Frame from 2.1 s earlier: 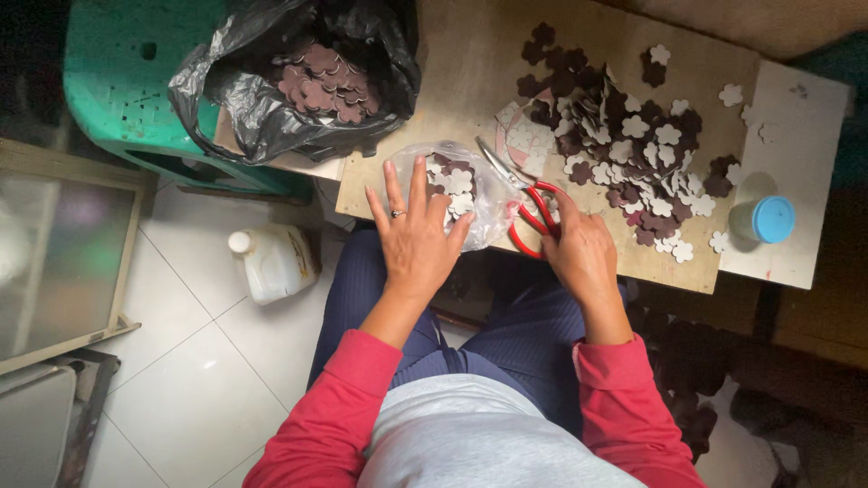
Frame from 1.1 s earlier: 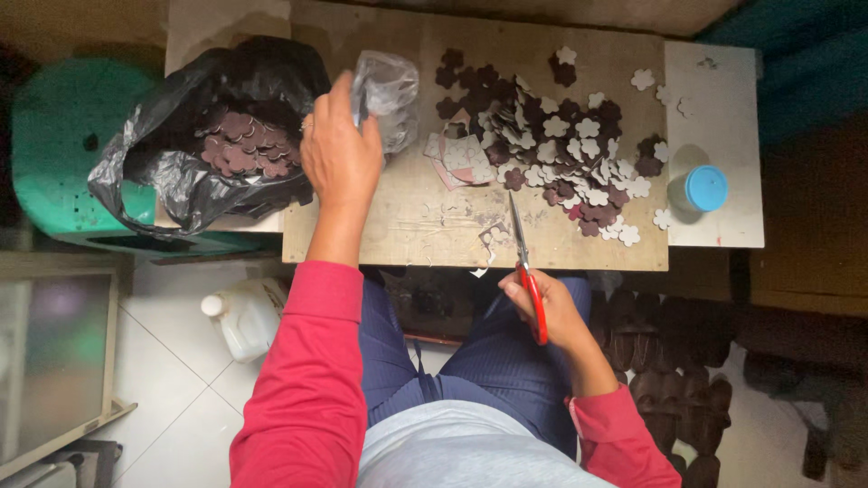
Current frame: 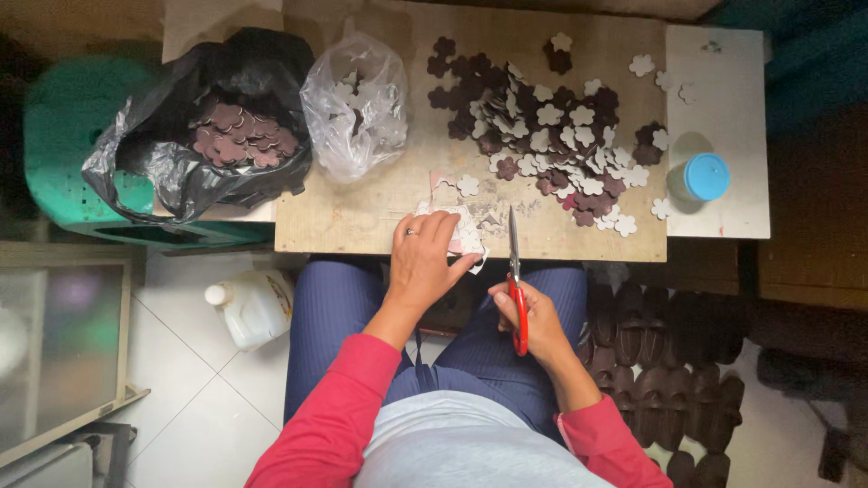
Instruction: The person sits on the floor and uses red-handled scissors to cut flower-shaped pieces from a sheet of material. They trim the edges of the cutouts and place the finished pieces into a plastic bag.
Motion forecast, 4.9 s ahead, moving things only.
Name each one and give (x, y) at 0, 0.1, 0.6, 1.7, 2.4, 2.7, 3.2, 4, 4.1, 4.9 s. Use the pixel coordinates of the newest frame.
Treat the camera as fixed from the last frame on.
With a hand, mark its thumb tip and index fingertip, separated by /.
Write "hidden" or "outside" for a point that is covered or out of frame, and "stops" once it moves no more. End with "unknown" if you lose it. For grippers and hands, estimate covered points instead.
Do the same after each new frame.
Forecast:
red-handled scissors: (515, 279) (515, 280) (504, 281) (468, 315) (465, 318) (467, 322) (471, 321) (478, 322) (479, 321) (498, 315)
white sheet with flower outlines: (458, 230) (458, 232) (439, 175) (437, 234) (438, 234) (437, 235) (438, 235) (456, 262) (460, 262) (477, 278)
left hand: (471, 257)/(456, 219) (475, 260)/(462, 223) (424, 162)/(430, 164) (428, 273)/(414, 229) (433, 274)/(415, 228) (431, 276)/(411, 228) (425, 268)/(407, 227) (442, 284)/(431, 245) (445, 282)/(431, 243) (468, 297)/(473, 263)
right hand: (497, 295)/(491, 294) (498, 295)/(491, 295) (494, 297)/(480, 298) (455, 339)/(447, 320) (462, 352)/(458, 339) (466, 361)/(469, 350) (464, 353)/(477, 353) (473, 365)/(466, 343) (472, 364)/(465, 345) (491, 357)/(471, 330)

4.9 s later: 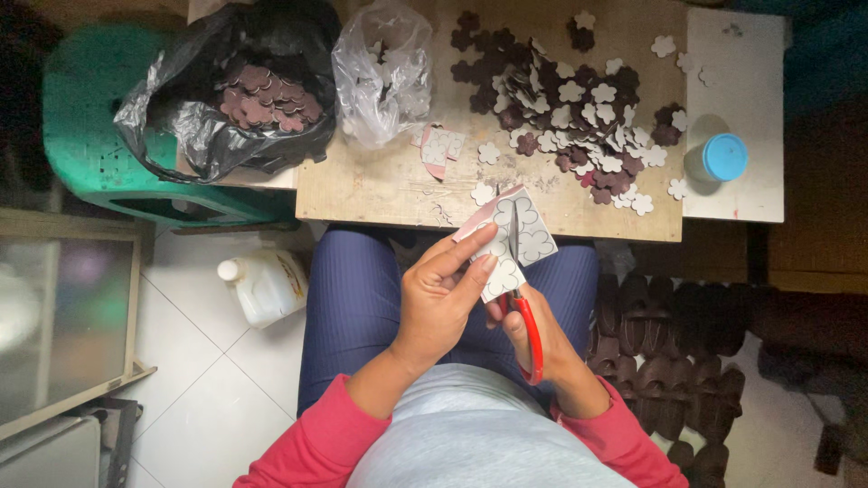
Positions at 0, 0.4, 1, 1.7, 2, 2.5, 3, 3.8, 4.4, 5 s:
red-handled scissors: (518, 285) (519, 286) (525, 289) (529, 285) (518, 267) (501, 222) (500, 251) (496, 269) (502, 271) (506, 274)
white sheet with flower outlines: (496, 249) (494, 251) (478, 256) (473, 251) (477, 247) (467, 191) (439, 172) (463, 216) stops
left hand: (490, 264)/(496, 230) (488, 262)/(492, 227) (473, 263)/(486, 241) (470, 250)/(482, 234) (476, 244)/(486, 231) (466, 194)/(476, 178) (445, 195)/(414, 154) (465, 227)/(454, 199) stops
right hand: (513, 322)/(489, 301) (518, 321)/(491, 300) (526, 327)/(524, 319) (523, 314)/(538, 318) (513, 292)/(506, 291) (492, 231)/(493, 255) (493, 269)/(484, 268) (486, 298)/(482, 282) (494, 295)/(498, 300) (500, 296)/(505, 306)

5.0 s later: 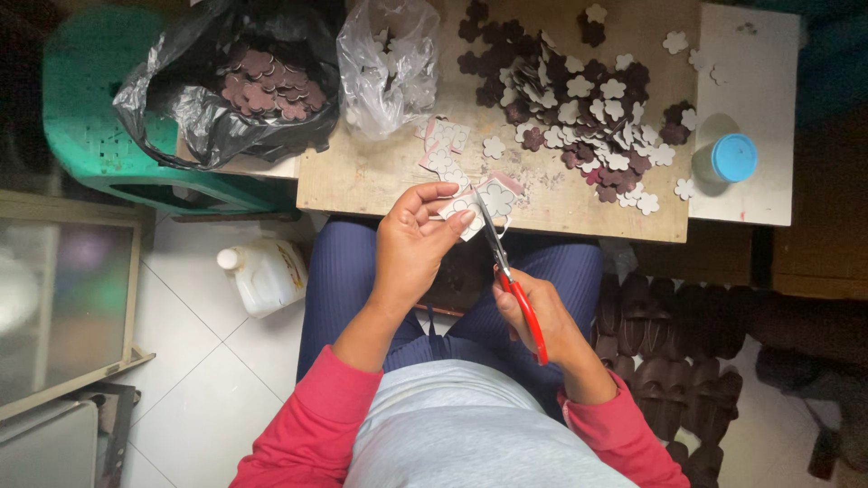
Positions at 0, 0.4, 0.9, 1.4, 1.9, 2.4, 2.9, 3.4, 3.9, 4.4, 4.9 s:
red-handled scissors: (506, 272) (507, 265) (508, 269) (510, 261) (504, 229) (497, 260) (496, 265) (499, 267) (503, 271) stops
white sheet with flower outlines: (467, 214) (475, 224) (474, 225) (466, 209) (472, 191) (463, 199) (466, 216) stops
left hand: (465, 217)/(454, 190) (475, 225)/(467, 198) (475, 227)/(465, 193) (469, 210)/(460, 178) (475, 186)/(468, 162) (467, 207)/(456, 176) (472, 224)/(456, 204) (473, 225)/(459, 208) (474, 226)/(458, 205) (472, 226)/(457, 201) (482, 229)/(467, 197)
right hand: (498, 295)/(504, 304) (504, 293)/(488, 287) (512, 296)/(500, 298) (505, 281)/(508, 293) (502, 241)/(503, 265) (493, 283)/(474, 273) (493, 293)/(476, 284) (496, 295)/(484, 290) (497, 300)/(489, 294) (504, 304)/(498, 303) (502, 301)/(494, 295)

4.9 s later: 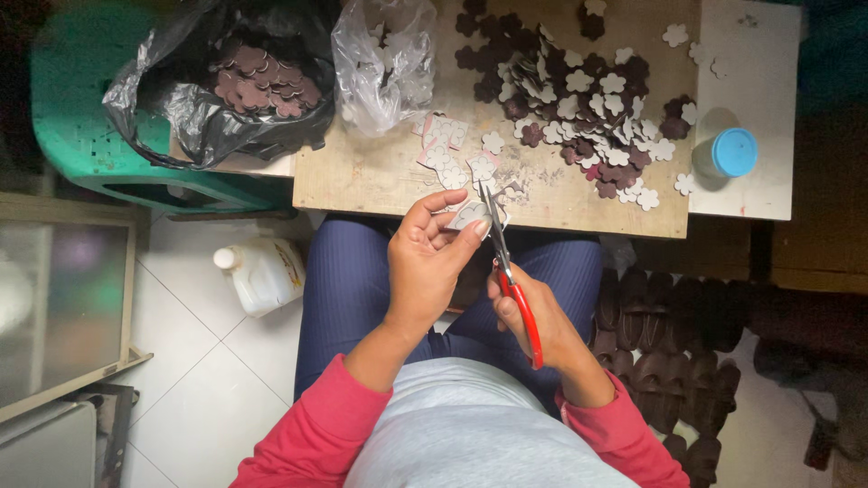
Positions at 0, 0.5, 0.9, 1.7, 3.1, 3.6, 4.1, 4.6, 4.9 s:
white sheet with flower outlines: (469, 218) (475, 220) (476, 218) (473, 221) (484, 225) (485, 230) stops
left hand: (481, 226)/(466, 195) (487, 235)/(468, 193) (480, 235)/(463, 191) (471, 230)/(450, 185) (473, 230)/(458, 195) (485, 241)/(477, 219) (496, 246)/(488, 245) (496, 247)/(488, 250) (494, 245)/(486, 237)
right hand: (502, 299)/(493, 293) (513, 304)/(494, 293) (513, 307)/(501, 301) (512, 313)/(515, 312) (513, 309)/(498, 307) (522, 308)/(493, 302) (517, 313)/(485, 298) (508, 312)/(491, 296) (505, 312)/(495, 298)

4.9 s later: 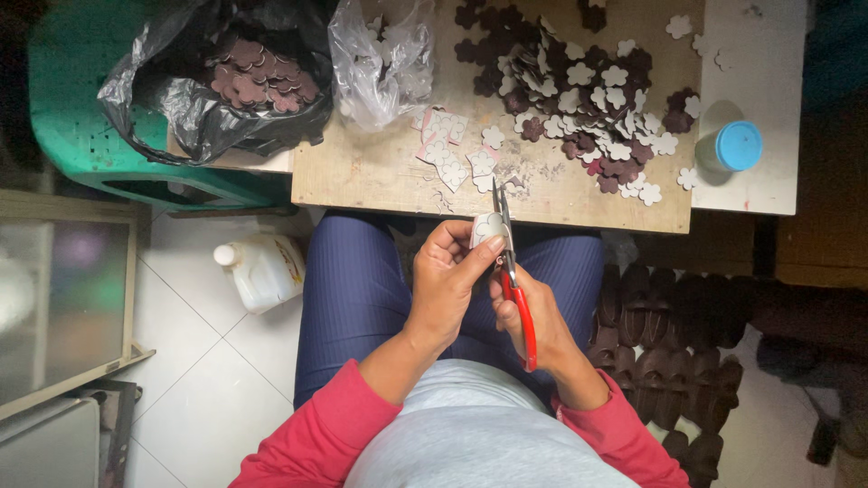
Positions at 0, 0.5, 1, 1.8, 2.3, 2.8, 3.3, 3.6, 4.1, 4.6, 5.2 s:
white sheet with flower outlines: (488, 232) (491, 241) (484, 238) (472, 239) (467, 229) (476, 233) (473, 229) stops
left hand: (495, 240)/(487, 233) (494, 243)/(487, 226) (487, 240)/(478, 217) (475, 236)/(468, 210) (473, 232)/(459, 199) (486, 237)/(474, 208) (478, 237)/(465, 206) (472, 235)/(458, 204) (478, 236)/(466, 207) (476, 238)/(462, 202) (468, 233)/(450, 194)
right hand: (505, 308)/(495, 295) (514, 310)/(485, 278) (517, 311)/(496, 296) (517, 315)/(506, 311) (513, 315)/(508, 314) (511, 312)/(492, 289) (514, 312)/(503, 305) (513, 314)/(507, 311) (513, 314)/(498, 300) (517, 318)/(509, 308) (515, 319)/(521, 318)

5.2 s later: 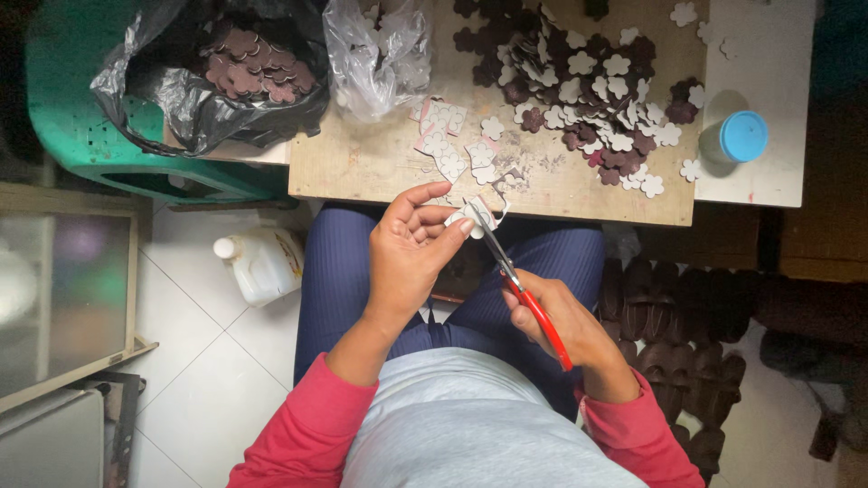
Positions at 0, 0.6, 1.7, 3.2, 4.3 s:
white sheet with flower outlines: (468, 220) (468, 218) (495, 229) (490, 233) (477, 230)
left hand: (467, 226)/(448, 185) (463, 219)/(444, 184) (494, 240)/(491, 236) (488, 233)/(477, 208) (471, 228)/(460, 194)
right hand: (513, 312)/(520, 311) (514, 313)/(514, 310) (521, 306)/(481, 279) (520, 303)/(495, 287) (523, 310)/(514, 309)

